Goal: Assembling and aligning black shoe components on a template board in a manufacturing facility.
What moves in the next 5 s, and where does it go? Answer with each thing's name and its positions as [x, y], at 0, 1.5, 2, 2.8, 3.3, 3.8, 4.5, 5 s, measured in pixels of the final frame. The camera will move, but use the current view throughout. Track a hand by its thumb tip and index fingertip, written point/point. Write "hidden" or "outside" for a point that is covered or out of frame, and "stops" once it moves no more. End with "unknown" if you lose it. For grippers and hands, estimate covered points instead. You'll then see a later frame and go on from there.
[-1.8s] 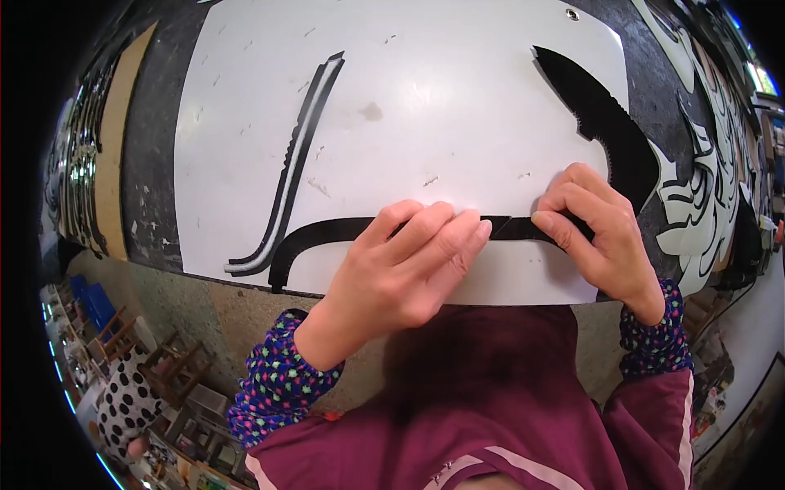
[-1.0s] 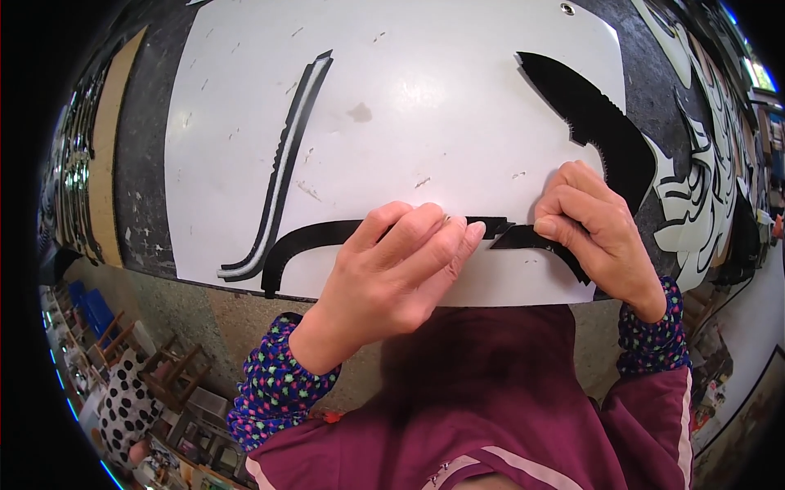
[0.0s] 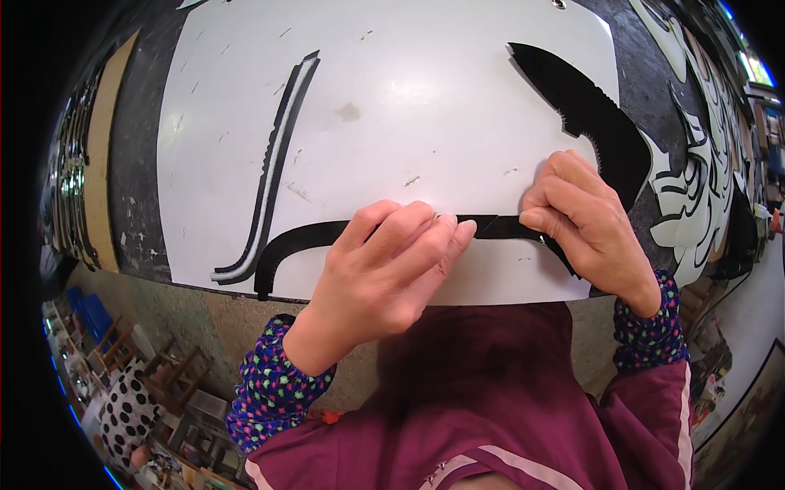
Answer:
curved black shoe strip: [331, 233] [332, 234] [332, 233] [341, 231] [343, 214] [327, 206] hidden hidden
glossy black shoe upper panel: [610, 129] [611, 135] [611, 132] [623, 152] [622, 151] [581, 120] hidden hidden
curved black strip with white backing: [272, 171] [272, 171] [272, 171] [272, 171] [272, 171] [272, 171] [290, 185] [271, 167]
left hand: [430, 248]/[466, 226] [434, 250]/[463, 224] [440, 241]/[485, 217] [404, 228]/[450, 182] [486, 118]/[532, 69] [471, 112]/[496, 57] [322, 153]/[317, 116] [291, 159]/[296, 111]
right hand: [525, 218]/[539, 216] [525, 216]/[541, 211] [523, 214]/[539, 208] [529, 216]/[538, 199] [543, 208]/[542, 195] [581, 135]/[603, 96] unknown

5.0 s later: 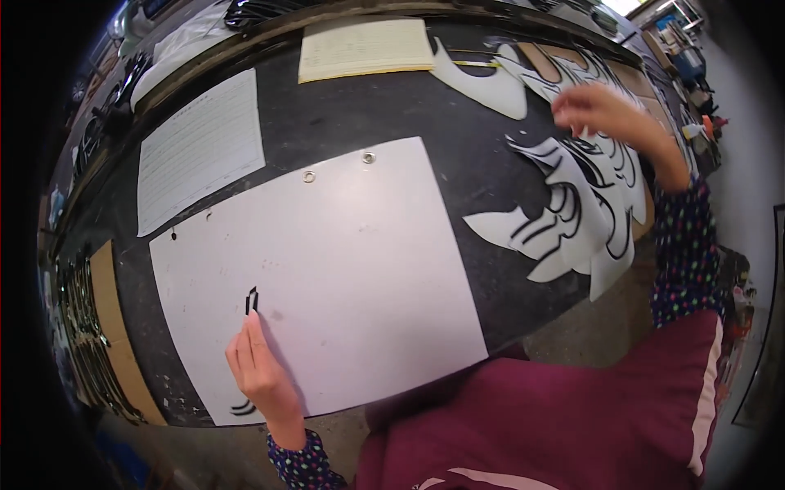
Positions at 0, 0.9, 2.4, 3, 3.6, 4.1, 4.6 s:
curved black strip with white backing: [250, 349] [298, 358] stops
glossy black shoe upper panel: hidden hidden hidden [651, 149] [663, 165] [464, 284] [463, 336]
white-backed shoe upper panel: [567, 178] [563, 195] [545, 246] [552, 256] [552, 256] hidden hidden
left hand: [259, 339]/[249, 314] [456, 321]/[464, 295] [536, 278]/[535, 263] [534, 273]/[531, 284] [524, 307]/[525, 306] [393, 284]/[410, 241] [473, 390]/[434, 320]
right hand: [550, 113]/[549, 106] [555, 204]/[553, 184] [583, 263]/[579, 252] [617, 196]/[621, 181] [663, 169]/[666, 152] [487, 331]/[465, 310] [445, 304]/[431, 300]

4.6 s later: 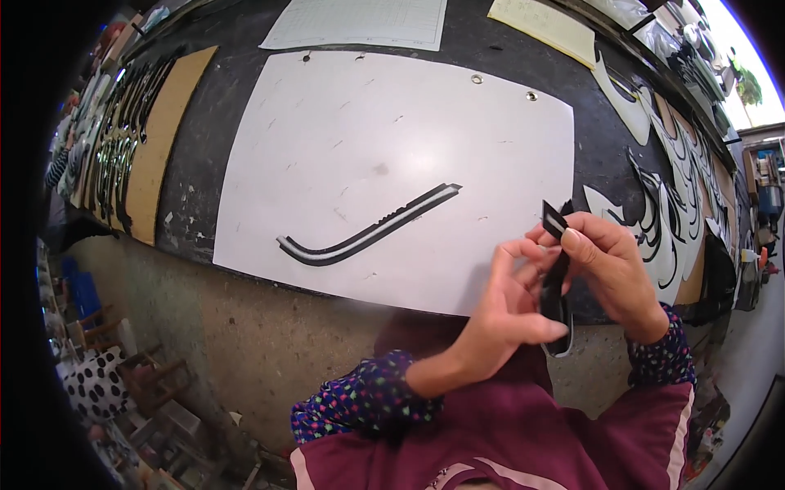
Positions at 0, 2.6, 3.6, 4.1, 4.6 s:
glossy black shoe upper panel: [558, 276] hidden [539, 133] stops
left hand: [555, 328]/[545, 245] [421, 239]/[436, 222] [415, 240]/[440, 219] [417, 239]/[440, 219] [420, 245]/[436, 225]

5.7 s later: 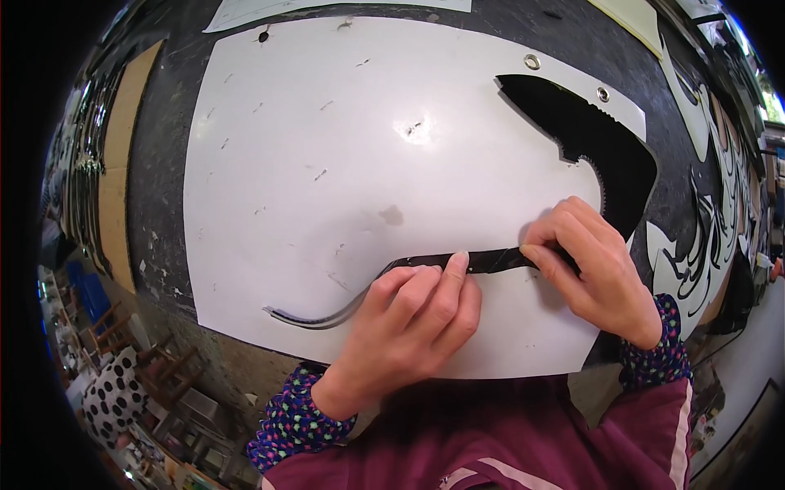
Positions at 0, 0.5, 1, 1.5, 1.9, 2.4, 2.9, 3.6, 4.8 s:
curved black strip with white backing: [386, 271] [389, 269] [385, 265] [376, 260] [374, 275] [375, 238] [360, 226] [360, 245] [383, 275]
glossy black shoe upper panel: [613, 149] [617, 152] [621, 155] [628, 166] [630, 167] [623, 167] [617, 165] [616, 161] [617, 157]
left hand: [446, 296]/[464, 281] [445, 290]/[496, 265] [455, 281]/[488, 244] [445, 280]/[486, 237] [408, 274]/[447, 231] [470, 132]/[509, 72] [444, 134]/[464, 78] [437, 131]/[472, 81] [353, 259]/[384, 207]

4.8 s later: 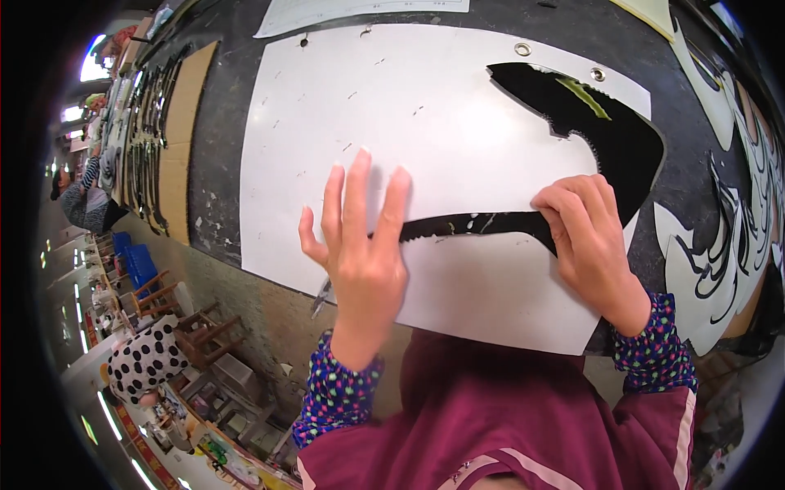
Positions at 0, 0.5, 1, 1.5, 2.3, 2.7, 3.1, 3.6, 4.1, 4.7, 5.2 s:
curved black strip with white backing: [399, 233] [401, 240] [413, 237] [414, 205] [416, 197] [407, 198] [461, 222] hidden hidden hidden hidden
glossy black shoe upper panel: [617, 132] [611, 115] [629, 139] [640, 150] [625, 156] [623, 148] [674, 158] hidden hidden hidden hidden
left hand: [376, 218]/[401, 174] [375, 230]/[394, 192] [400, 237]/[408, 211] [475, 213]/[481, 169] [529, 114]/[526, 69] [535, 129]/[539, 82] [474, 118]/[462, 70] [416, 148]/[408, 114] [409, 140]/[415, 106] [605, 182]/[648, 165] [616, 212]/[629, 217]
right hand: [551, 211]/[543, 201] [603, 179]/[595, 139] [631, 143]/[642, 109] [646, 165]/[654, 140] [621, 141]/[624, 113] [619, 137]/[622, 109] [667, 140]/[656, 103] unknown

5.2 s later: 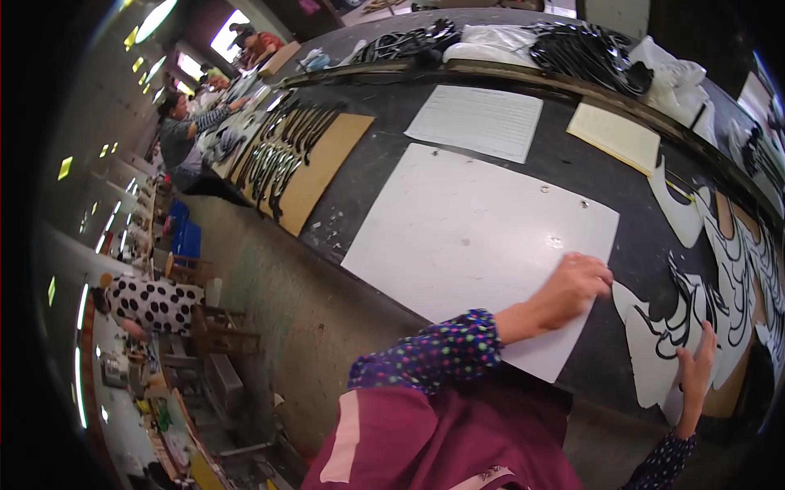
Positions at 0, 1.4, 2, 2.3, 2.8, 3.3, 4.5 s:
glossy black shoe upper panel: hidden hidden [687, 351] [611, 306] [597, 269] [594, 242] [587, 236]
bunch of curved black strips: hidden [328, 126] [454, 236] [453, 234] [469, 234] stops
curved black shoe strip: hidden hidden [479, 213] [472, 216] [476, 215] [455, 248] [457, 249]
left hand: [588, 290]/[597, 294] [337, 127]/[324, 127] [436, 244]/[442, 213] [469, 261]/[479, 245] [475, 271]/[486, 264] [488, 280]/[503, 272] [487, 286]/[504, 276]

